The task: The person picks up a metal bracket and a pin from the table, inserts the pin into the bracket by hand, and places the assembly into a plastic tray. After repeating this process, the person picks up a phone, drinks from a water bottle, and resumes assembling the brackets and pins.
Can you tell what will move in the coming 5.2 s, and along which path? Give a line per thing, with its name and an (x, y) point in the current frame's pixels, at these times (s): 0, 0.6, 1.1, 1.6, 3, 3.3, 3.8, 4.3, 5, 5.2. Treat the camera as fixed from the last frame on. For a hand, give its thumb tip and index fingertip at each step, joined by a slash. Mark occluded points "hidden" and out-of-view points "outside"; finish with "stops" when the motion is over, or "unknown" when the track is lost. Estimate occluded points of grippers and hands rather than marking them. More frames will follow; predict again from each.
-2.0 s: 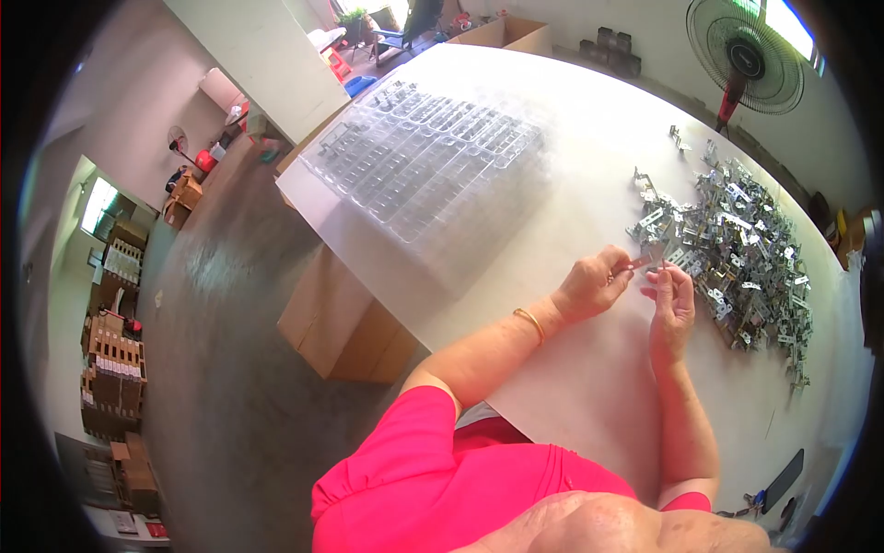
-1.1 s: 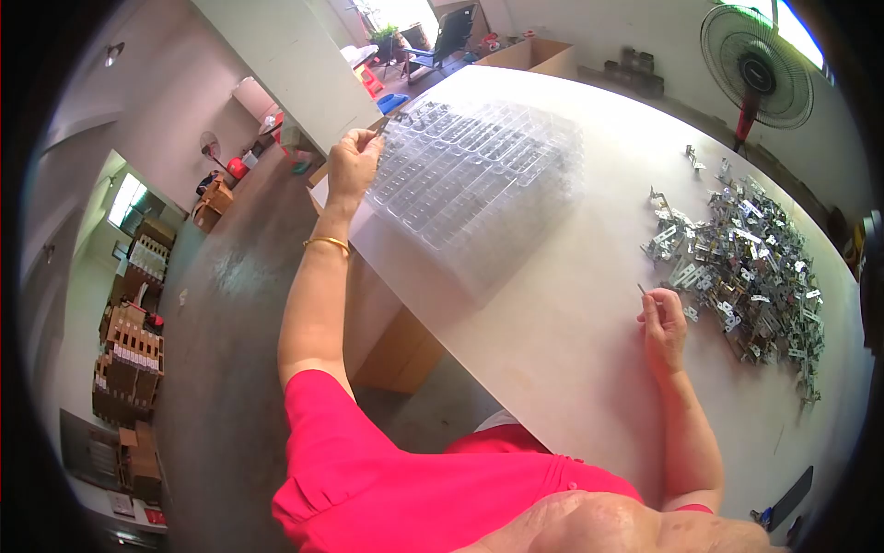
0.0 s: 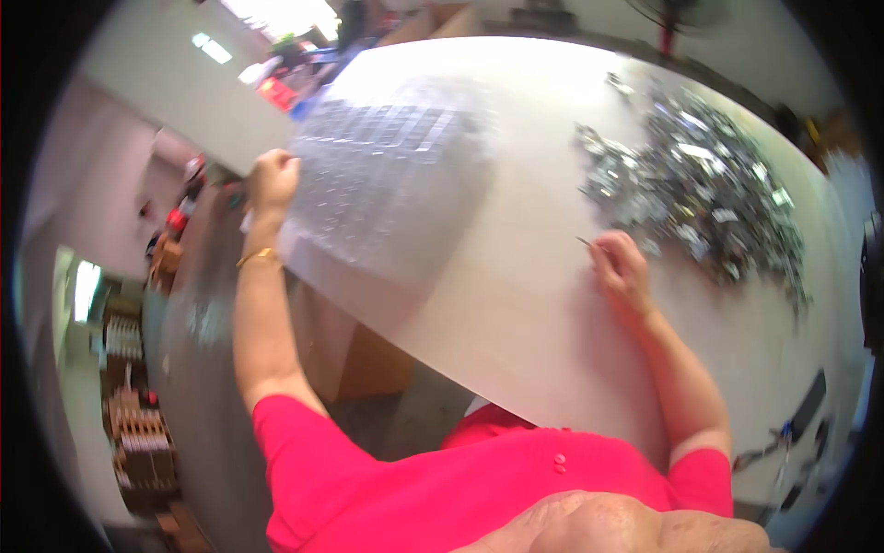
metal bracket: hidden (631, 166) (620, 155) (631, 162) (602, 232) (608, 240) (606, 239) (611, 249) (619, 274) (607, 244)
thin metal pin: (584, 242) (557, 292) (556, 288) (558, 288) (622, 238) (617, 240) (616, 242) (613, 244) (628, 244) (641, 239)
left hand: (294, 158)/(291, 159) (619, 195)/(613, 192) (619, 176)/(607, 175) (631, 159)/(623, 168) (595, 225)/(600, 231) (598, 235)/(602, 240) (598, 235)/(599, 239) (604, 248)/(605, 245) (611, 271)/(614, 264) (600, 240)/(607, 242)
right hand: (594, 249)/(596, 249) (573, 295)/(576, 292) (571, 292)/(576, 292) (573, 291)/(575, 288) (628, 250)/(624, 254) (623, 252)/(619, 256) (621, 256)/(618, 259) (620, 255)/(621, 247) (629, 258)/(634, 257) (638, 249)/(637, 253)

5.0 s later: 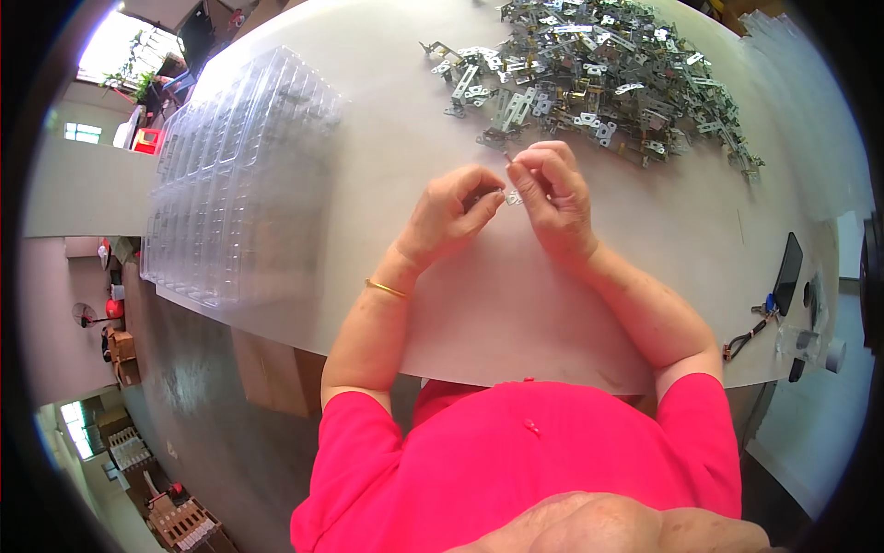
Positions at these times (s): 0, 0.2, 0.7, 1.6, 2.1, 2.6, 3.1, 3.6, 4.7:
metal bracket: (506, 196) (478, 166) (472, 164) (495, 190) (481, 182) (473, 176) (467, 153) (460, 153) (485, 171)
thin metal pin: (507, 156) (524, 144) (496, 163) (498, 170) (508, 166) (512, 158) (516, 149) (495, 162) (491, 165)
left hand: (499, 193)/(501, 184) (472, 163)/(482, 162) (461, 160)/(471, 157) (487, 184)/(476, 180) (472, 172)/(466, 173) (441, 149)/(473, 161) (444, 151)/(468, 134) (455, 154)/(458, 176) (487, 179)/(482, 188)
right hand: (514, 172)/(519, 169) (523, 158)/(524, 162) (504, 176)/(504, 179) (508, 169)/(497, 180) (509, 177)/(509, 172) (516, 169)/(511, 165) (522, 156)/(509, 160) (503, 176)/(500, 177) (503, 177)/(501, 173)

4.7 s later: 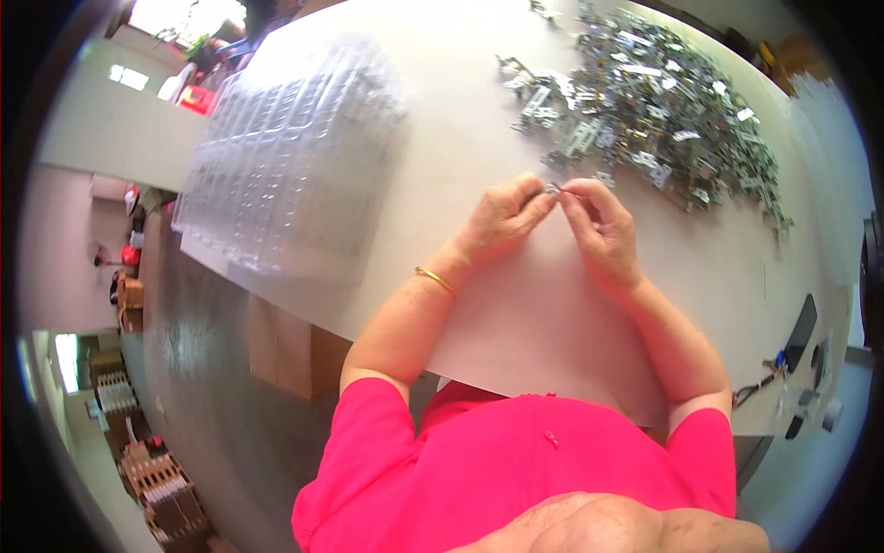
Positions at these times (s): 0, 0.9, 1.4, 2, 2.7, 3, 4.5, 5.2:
metal bracket: (547, 191) (534, 170) (545, 176) (558, 207) (561, 195) (563, 193) (504, 159) (253, 116)
thin metal pin: (557, 187) (565, 181) (563, 182) (558, 187) (576, 178) (581, 174) (559, 182) (569, 180)
left hand: (549, 198)/(542, 206) (526, 167)/(524, 191) (536, 176)/(534, 197) (553, 210)/(543, 216) (552, 204)/(553, 199) (548, 209)/(551, 207) (510, 179)/(495, 171) (248, 134)/(252, 136)
right hand: (566, 200)/(564, 195) (572, 194)/(566, 194) (571, 193)/(566, 196) (571, 195)/(560, 194) (581, 189)/(573, 186) (586, 184)/(581, 179) (569, 192)/(566, 194) (575, 189)/(572, 195)

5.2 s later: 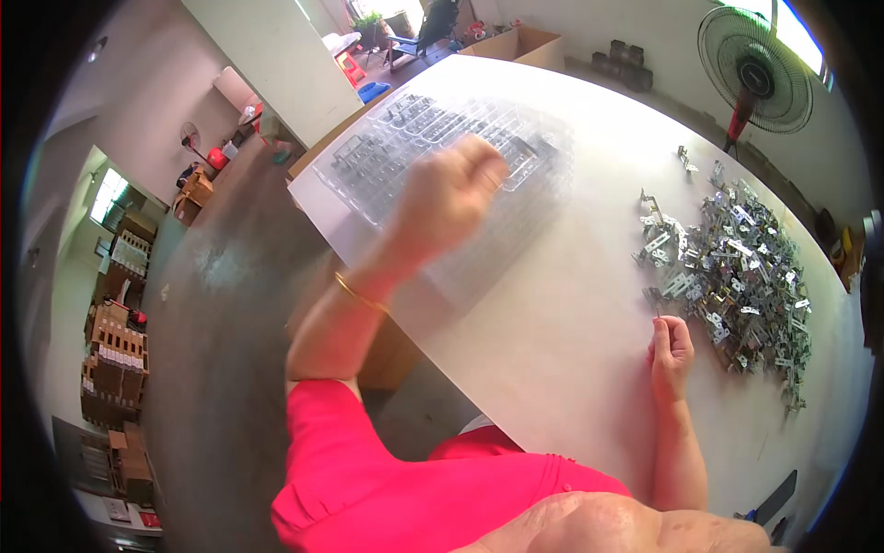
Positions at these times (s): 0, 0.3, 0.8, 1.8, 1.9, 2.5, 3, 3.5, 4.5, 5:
metal bracket: (506, 156) (410, 93) (424, 97) hidden hidden hidden hidden hidden hidden hidden
thin metal pin: (659, 314) (657, 312) (656, 312) (653, 323) (672, 347) (695, 447) (687, 444) stops
left hand: (497, 167)/(494, 168) (403, 96)/(396, 104) (422, 100)/(412, 101) (649, 328)/(652, 321) (673, 343)/(676, 339) (704, 436)/(697, 438) (694, 434)/(689, 437) stops
right hand: (661, 322)/(656, 326) (660, 322)/(656, 326) (659, 322)/(656, 325) (659, 341)/(650, 337) (677, 361)/(666, 360) (789, 474)/(799, 487) (777, 486)/(783, 504) stops

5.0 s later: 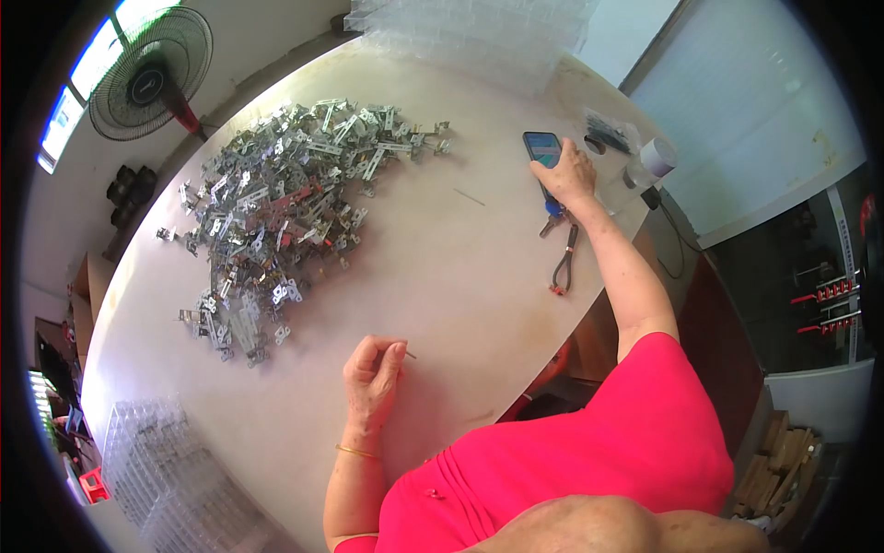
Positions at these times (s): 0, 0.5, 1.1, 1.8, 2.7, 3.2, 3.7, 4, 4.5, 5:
thin metal pin: (410, 354) (410, 354) (402, 346) (366, 330) (352, 263) (358, 267) (365, 270) (365, 270) hidden hidden
clear plastic bottle: (633, 177) (633, 177) (633, 177) (633, 177) (633, 177) (633, 177) (633, 177) (623, 179) (515, 235) (328, 358)
gray bottle cap: (658, 158) (658, 158) (658, 158) (658, 158) (658, 158) (658, 158) (658, 158) (655, 153) (561, 206) (297, 403)
left hand: (400, 343)/(403, 349) (400, 343)/(403, 351) (390, 342)/(396, 341) (365, 334)/(364, 326) (369, 335)/(351, 318) (369, 336)/(354, 318) (369, 338)/(355, 321) (371, 338)/(355, 321) (442, 361)/(393, 325) (345, 404)/(264, 415)
right hand: (535, 166)/(565, 143) (536, 166)/(566, 143) (532, 163)/(567, 137) (382, 329)/(376, 324) (363, 263)/(366, 256) (446, 238)/(452, 212) (636, 151)/(692, 137) (630, 156)/(681, 143) (519, 262)/(564, 158) (293, 477)/(242, 344)

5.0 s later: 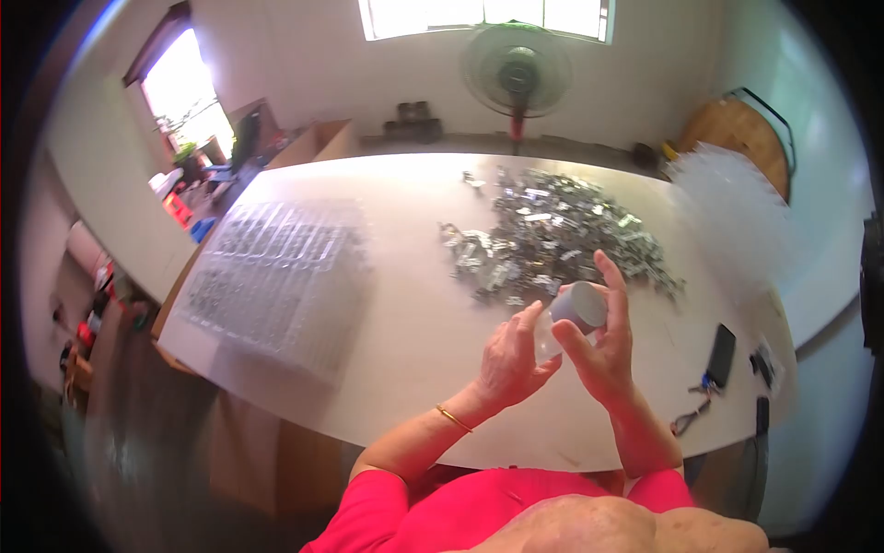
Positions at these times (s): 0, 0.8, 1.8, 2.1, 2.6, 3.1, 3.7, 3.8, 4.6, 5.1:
clear plastic bottle: (554, 329) (532, 380) (522, 421) (519, 412) (533, 389) (537, 384) (547, 394) (549, 396) (552, 398) (554, 402)
gray bottle cap: (580, 307) (636, 294) (757, 333) (754, 331) (758, 325) (753, 325) (753, 333) stops
left hand: (555, 352)/(536, 301) (547, 417)/(541, 344) (530, 379)/(528, 358) (517, 363)/(517, 356) (545, 350)/(560, 351) (556, 356)/(588, 360) (584, 377)/(661, 442) (591, 379)/(666, 456) (594, 385)/(655, 470) (602, 392)/(654, 502)
right hand: (553, 326)/(600, 258) (673, 299)/(627, 227) (775, 365)/(775, 287) (770, 368)/(775, 287) (773, 350)/(782, 282) (768, 346)/(781, 283) (762, 354)/(783, 290) stops

